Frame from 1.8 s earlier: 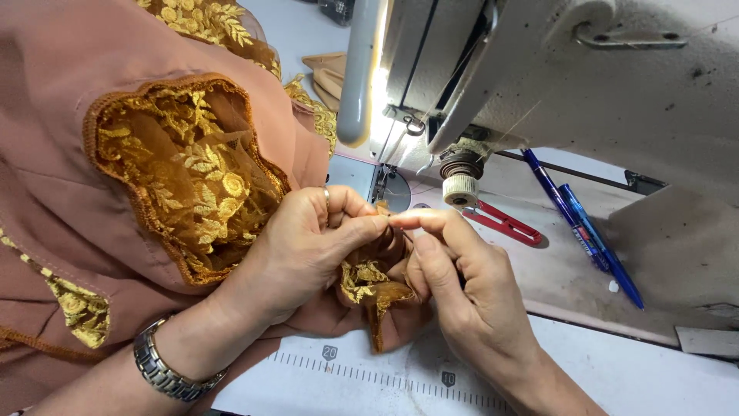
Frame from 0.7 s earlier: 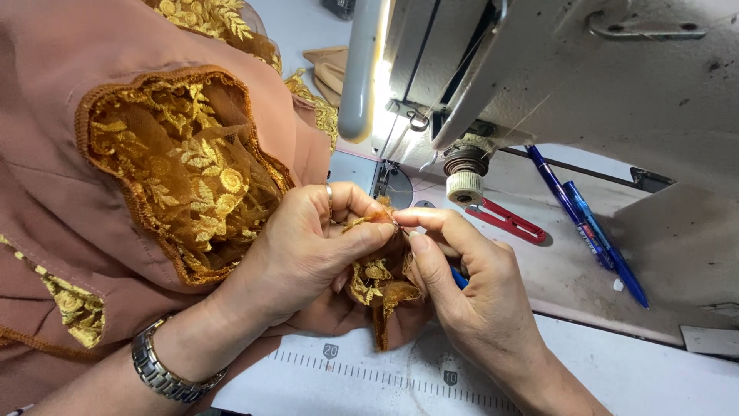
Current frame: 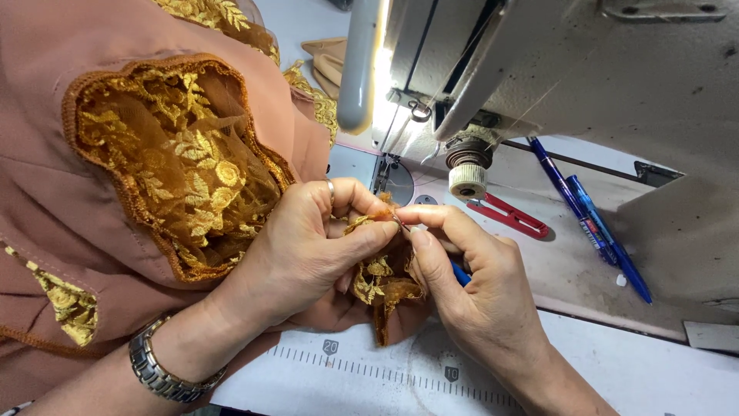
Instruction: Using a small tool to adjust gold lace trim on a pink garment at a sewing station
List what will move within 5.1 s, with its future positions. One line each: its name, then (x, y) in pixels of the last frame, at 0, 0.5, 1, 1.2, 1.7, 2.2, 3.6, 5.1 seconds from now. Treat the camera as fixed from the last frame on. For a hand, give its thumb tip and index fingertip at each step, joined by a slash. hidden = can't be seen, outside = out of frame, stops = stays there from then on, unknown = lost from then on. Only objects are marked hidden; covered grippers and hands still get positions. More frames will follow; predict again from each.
blue seam ripper: (458, 272) (456, 271) (461, 273) (462, 272) (464, 275) (464, 276) (462, 255) (467, 278)
left hand: (395, 225)/(383, 228) (393, 219)/(387, 232) (391, 216)/(385, 230) (391, 216)/(387, 232) (391, 218)/(389, 231) (394, 219)/(390, 234) (402, 239)/(395, 249) (397, 225)/(393, 239)
right hand: (413, 237)/(394, 222) (414, 234)/(397, 224) (418, 233)/(396, 220) (417, 235)/(396, 220) (419, 235)/(397, 222) (418, 237)/(397, 221) (416, 242)/(410, 231) (422, 238)/(401, 219)

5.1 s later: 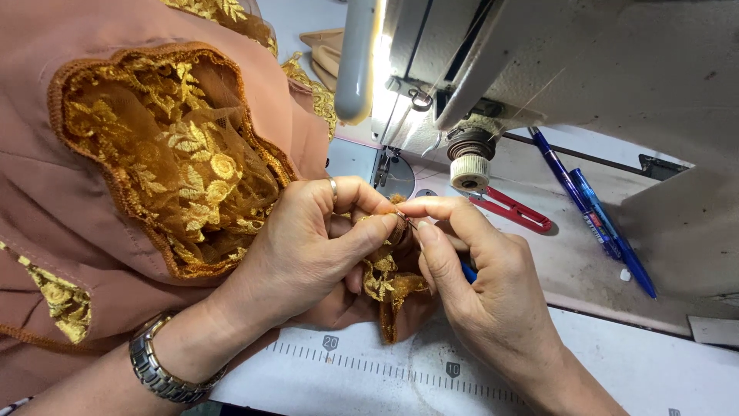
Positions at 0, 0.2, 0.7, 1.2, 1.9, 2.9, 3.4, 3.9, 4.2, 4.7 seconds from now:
blue seam ripper: (466, 270) (466, 269) (466, 269) (461, 270) (461, 253) (462, 247) (458, 245) (463, 267) stops
left hand: (396, 217)/(392, 232) (396, 218)/(392, 235) (398, 221)/(392, 235) (400, 221)/(397, 235) (404, 226)/(397, 242) (406, 236)/(393, 251) (406, 229)/(392, 239) (393, 211)/(391, 224) (393, 212)/(390, 226) (397, 215)/(390, 231)
right hand: (421, 230)/(400, 211) (421, 230)/(400, 211) (421, 231)/(400, 215) (417, 229)/(402, 220) (412, 235)/(408, 238) (420, 236)/(420, 230) (419, 230)/(416, 225) (419, 228)/(400, 206) (420, 228)/(398, 207) (420, 231)/(400, 216)

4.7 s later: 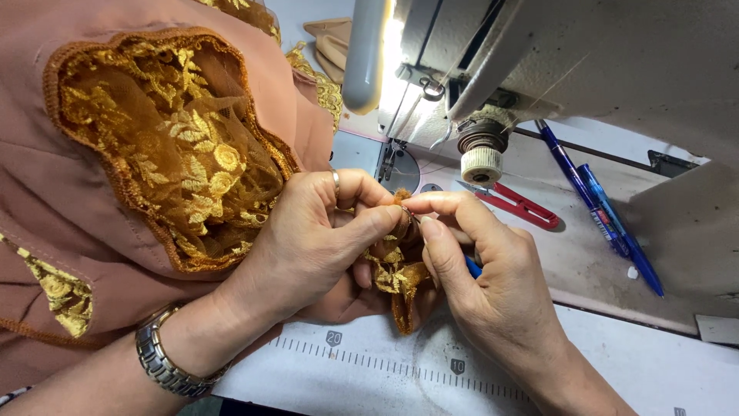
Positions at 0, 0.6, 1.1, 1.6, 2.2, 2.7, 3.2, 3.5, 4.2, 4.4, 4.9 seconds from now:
blue seam ripper: (471, 266) (475, 267) (473, 266) (473, 266) (472, 270) (468, 268) (453, 266) (467, 261) (501, 247) (511, 243) (532, 234)
left hand: (404, 210)/(396, 226) (402, 207)/(396, 226) (403, 208)/(398, 231) (401, 211)/(400, 233) (396, 211)/(397, 235) (400, 210)/(398, 234) (405, 233)/(405, 251) (408, 240)/(388, 266) (424, 240)/(417, 237) (424, 245)/(418, 241) (433, 257)/(422, 261)
right hand: (427, 227)/(406, 211) (427, 226)/(407, 207) (429, 229)/(408, 205) (431, 228)/(409, 207) (427, 229)/(407, 209) (423, 229)/(407, 216) (410, 225)/(414, 237) (413, 217)/(426, 254) (444, 210)/(432, 232) (454, 227)/(452, 250) (478, 216)/(459, 235)

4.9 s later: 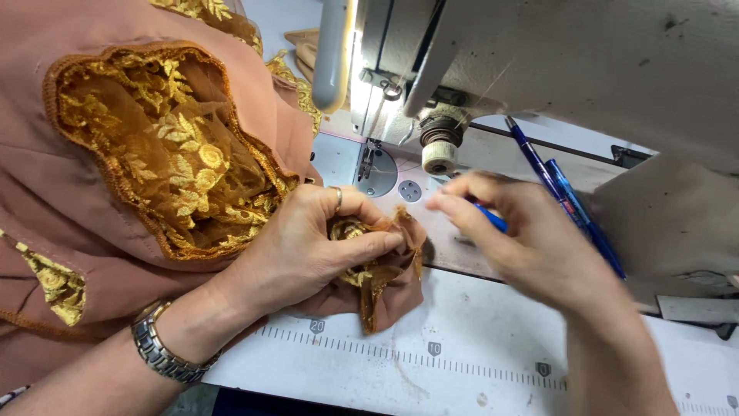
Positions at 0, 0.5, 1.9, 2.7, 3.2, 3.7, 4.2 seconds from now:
pink garment with gold lace trim: (174, 165) (177, 168) (172, 171) (176, 169) (175, 169) (174, 179) (178, 199)
blue seam ripper: (490, 216) (486, 235) stops
red thread snips: (483, 195) (484, 196) (450, 235) (447, 238) (473, 212) (476, 217) (699, 305)
left hand: (401, 240)/(392, 244) (395, 228)/(396, 231) (382, 195)/(370, 211) (389, 204)/(375, 217) (389, 204)/(391, 223) (381, 193)/(388, 262) (315, 169)/(349, 189)
right hand: (439, 200)/(426, 220) (502, 213)/(489, 174) (417, 236)/(400, 210) (410, 239)/(401, 227) (419, 227)/(422, 200) (427, 219)/(424, 218) (612, 290)/(605, 289)

